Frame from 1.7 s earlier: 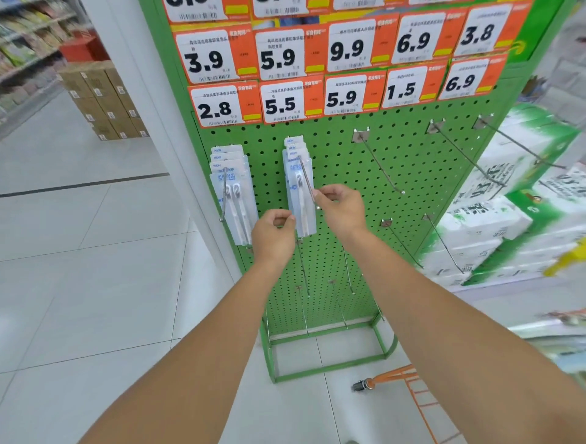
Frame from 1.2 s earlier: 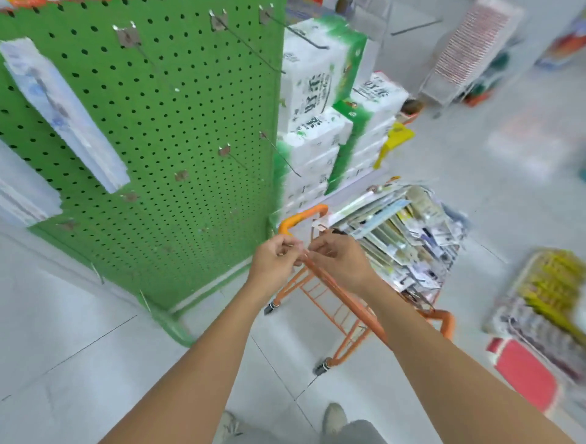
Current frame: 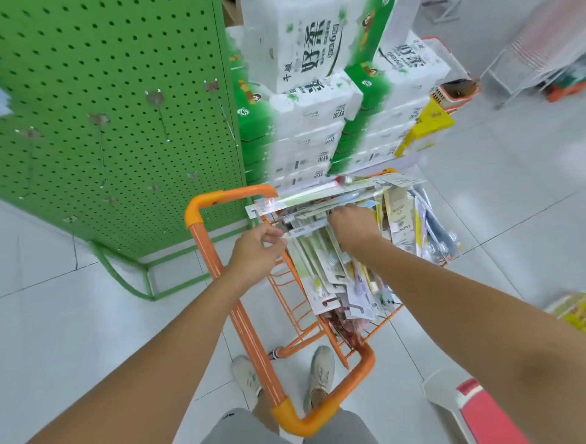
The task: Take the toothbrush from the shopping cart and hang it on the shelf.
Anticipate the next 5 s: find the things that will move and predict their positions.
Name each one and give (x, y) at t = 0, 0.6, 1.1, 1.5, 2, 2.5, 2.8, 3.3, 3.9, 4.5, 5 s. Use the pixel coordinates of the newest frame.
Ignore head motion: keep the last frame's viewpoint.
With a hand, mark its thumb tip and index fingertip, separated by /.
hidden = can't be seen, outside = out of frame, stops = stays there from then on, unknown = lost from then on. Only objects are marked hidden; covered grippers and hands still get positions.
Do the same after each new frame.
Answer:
light blue toothbrush pack: (309, 228) (290, 243) (276, 256) (287, 232) (305, 216) (262, 235) (258, 242) (273, 239) (283, 200) (57, 265) outside
green-white toothbrush pack with lime brush head: hidden hidden hidden (355, 195) (343, 210) (294, 225) (288, 232) (304, 232) (321, 189) (86, 257) outside
yellow-white toothbrush pack with mint brush: hidden hidden hidden hidden hidden hidden hidden hidden (376, 152) (164, 233) outside
left hand: (284, 238)/(283, 233) (293, 224)/(295, 218) (279, 237)/(275, 228) (288, 216)/(289, 207) (316, 204)/(307, 192) (277, 217)/(266, 211) (274, 223)/(264, 216) (289, 223)/(280, 215) (303, 182)/(293, 173) (86, 228)/(94, 215) outside
right hand: (353, 225)/(341, 228) (342, 211)/(339, 193) (363, 207)/(352, 215) (347, 185)/(350, 191) (342, 194)/(340, 191) (352, 207)/(343, 195) (352, 179)/(354, 160) (358, 182)/(348, 185) (415, 98)/(399, 104) (154, 129)/(140, 146) outside

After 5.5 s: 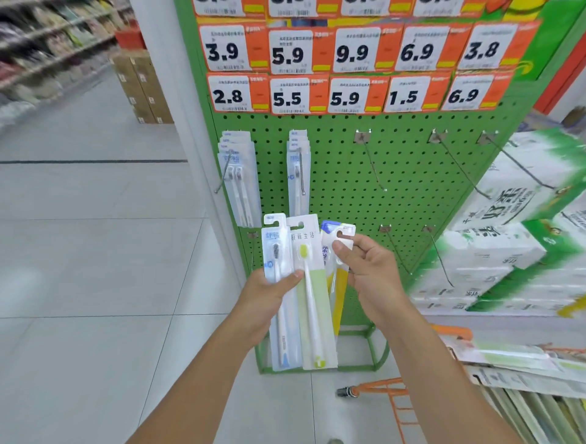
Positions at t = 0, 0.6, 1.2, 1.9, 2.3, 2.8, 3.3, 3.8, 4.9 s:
light blue toothbrush pack: (280, 293) (278, 275) (284, 262) (317, 256) (321, 256) (321, 253) (316, 257) (303, 255) (291, 247)
green-white toothbrush pack with lime brush head: (313, 291) (305, 271) (323, 254) (460, 242) (458, 245) (438, 207) stops
yellow-white toothbrush pack with mint brush: (337, 279) (324, 255) (303, 250) (352, 259) (358, 260) (357, 256) (367, 252) (368, 235) (353, 179)
left hand: (304, 269)/(305, 259) (299, 245)/(298, 240) (300, 235)/(303, 231) (345, 240)/(346, 234) (353, 241)/(356, 235) (350, 238)/(354, 232) (343, 246)/(348, 244) (325, 239)/(324, 251) (302, 229)/(306, 226)
right hand: (334, 245)/(332, 238) (315, 225)/(317, 230) (320, 243)/(321, 239) (460, 238)/(456, 219) (461, 237)/(452, 225) (447, 213)/(446, 217) (376, 247)/(369, 238) (374, 232)/(369, 221) (364, 197)/(367, 198)

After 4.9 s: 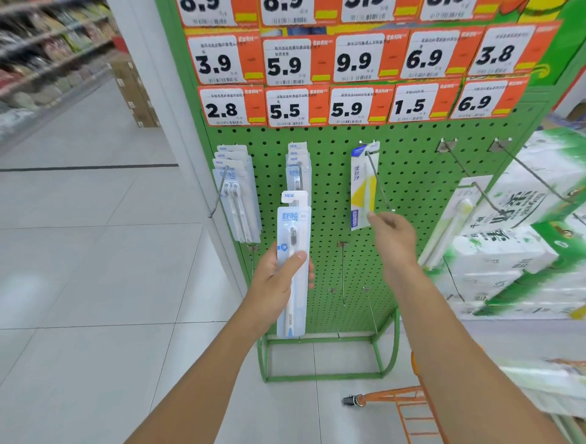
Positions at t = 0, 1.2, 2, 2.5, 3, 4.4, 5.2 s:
light blue toothbrush pack: (293, 265) (297, 206) (290, 211) stops
green-white toothbrush pack with pink brush head: (540, 375) (540, 375) (540, 375) (540, 375) (540, 375) (527, 408) (398, 424)
green-white toothbrush pack with dark brush head: hidden hidden hidden hidden outside outside (485, 437)
left hand: (304, 252)/(308, 249) (275, 253)/(271, 245) outside (544, 431)/(531, 417) (508, 408)/(500, 403) (566, 406)/(534, 389) outside/(438, 417)
right hand: (369, 212)/(372, 212) (308, 193)/(309, 198) outside outside (545, 413)/(521, 356) outside (550, 433)/(478, 443)

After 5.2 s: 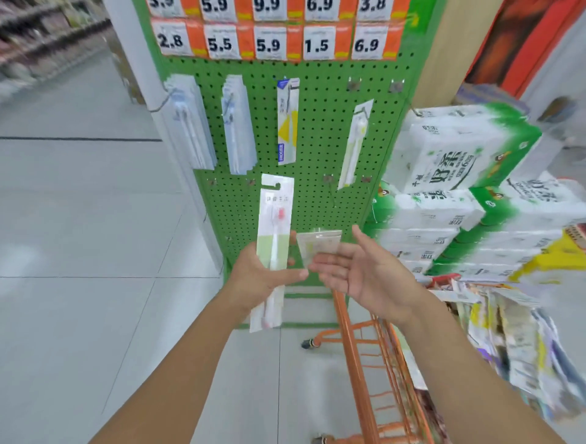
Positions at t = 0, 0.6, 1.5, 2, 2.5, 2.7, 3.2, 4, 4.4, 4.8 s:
green-white toothbrush pack with pink brush head: (272, 252) (253, 235) (316, 172) (321, 167) (328, 163) (327, 161) (318, 160) (358, 176) (361, 178) (353, 166)
green-white toothbrush pack with dark brush head: (319, 247) (308, 238) (363, 158) (361, 152) (361, 157) (357, 147) (349, 120) (346, 88) stops
left hand: (308, 277)/(297, 245) (262, 225)/(262, 223) (326, 164)/(327, 160) (331, 159)/(332, 154) (337, 155)/(338, 151) (336, 150)/(337, 148) (328, 147)/(328, 143) (363, 171)/(366, 162) (367, 169)/(368, 168) (357, 162)/(355, 161)
right hand: (347, 230)/(314, 251) (311, 203)/(303, 203) (359, 157)/(360, 150) (357, 155)/(358, 147) (357, 160)/(357, 155) (353, 149)/(352, 146) (346, 122)/(358, 137) (373, 151)/(369, 148) (375, 154)/(371, 150) (366, 143)/(362, 141)

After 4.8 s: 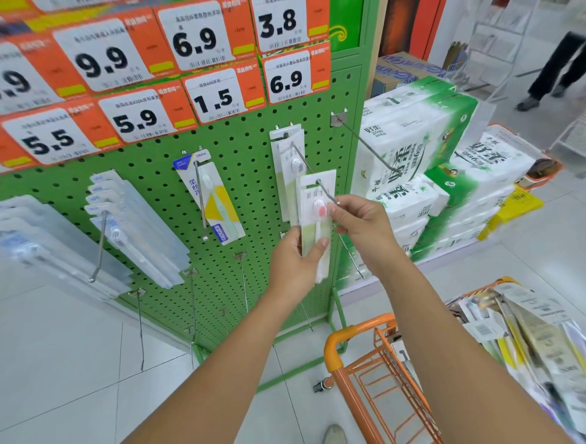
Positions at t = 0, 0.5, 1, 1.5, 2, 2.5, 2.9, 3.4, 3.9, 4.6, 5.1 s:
green-white toothbrush pack with pink brush head: (317, 227) (297, 189) (300, 197) stops
yellow-white toothbrush pack with lilac brush: hidden hidden hidden hidden hidden (504, 283) (439, 346) (418, 368) (367, 370) (282, 409) (196, 377)
yellow-white toothbrush pack with pale blue brush: hidden hidden (448, 329) (448, 329) (448, 329) (448, 329) (448, 329) (446, 330) (497, 326) (380, 438) (232, 383)
left hand: (326, 236)/(321, 233) (291, 241)/(283, 234) (356, 312)/(355, 305) (440, 410)/(435, 403) (543, 386)/(540, 383) (558, 369)/(533, 353) (581, 397)/(577, 393) (524, 390)/(520, 382) (477, 393)/(480, 378) outside outside
right hand: (329, 208)/(323, 208) (306, 173)/(308, 172) (366, 294)/(367, 295) (466, 434)/(471, 435) outside outside (568, 299)/(557, 316) (482, 332)/(470, 314) (563, 332)/(545, 337) outside (239, 404)/(231, 415)

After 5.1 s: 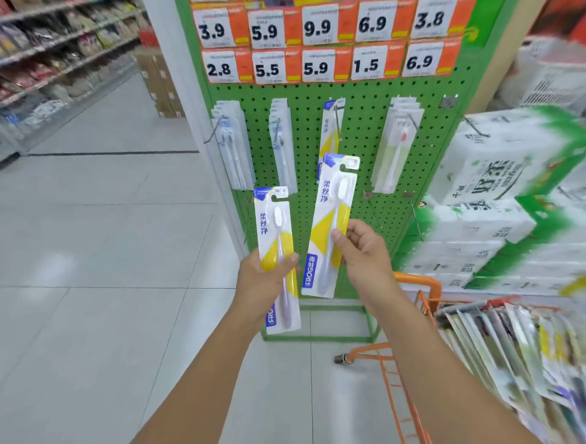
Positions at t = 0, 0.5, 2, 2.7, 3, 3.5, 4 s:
orange shopping cart: (476, 366) (476, 366) (476, 366) (476, 366) (476, 366) (466, 392) (430, 403)
yellow-white toothbrush pack with lilac brush: (277, 260) (292, 232) (328, 183) (328, 154) stops
yellow-white toothbrush pack with pale blue brush: (330, 226) (334, 188) (333, 123) hidden hidden hidden hidden
left hand: (295, 257)/(292, 250) (304, 215)/(303, 215) (329, 190)/(323, 178) (336, 209)/(331, 198) (370, 314)/(362, 308) (369, 342)/(362, 337) (310, 359)/(306, 344)
right hand: (334, 232)/(330, 233) (337, 191)/(332, 191) (333, 156)/(330, 159) (348, 181)/(348, 182) (388, 323)/(402, 337) (369, 356)/(365, 355) (378, 358)/(371, 344)

